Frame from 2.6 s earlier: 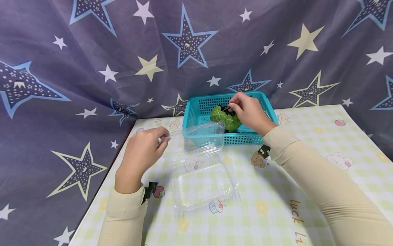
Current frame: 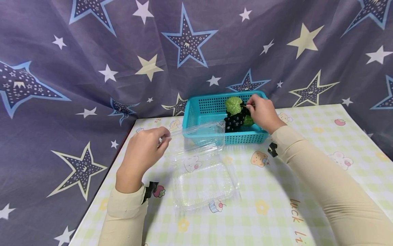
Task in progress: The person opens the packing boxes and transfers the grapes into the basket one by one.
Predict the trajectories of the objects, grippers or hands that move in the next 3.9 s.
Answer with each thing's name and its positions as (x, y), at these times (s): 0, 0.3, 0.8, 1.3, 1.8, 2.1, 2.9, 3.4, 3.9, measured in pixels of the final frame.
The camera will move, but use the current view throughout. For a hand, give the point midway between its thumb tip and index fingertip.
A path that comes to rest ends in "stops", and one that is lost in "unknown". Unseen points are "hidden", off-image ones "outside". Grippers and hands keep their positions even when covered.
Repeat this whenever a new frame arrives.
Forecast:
right hand: (242, 105) (245, 105) (247, 108) (246, 113) (249, 115) (250, 116) (252, 116) (253, 116) (256, 116)

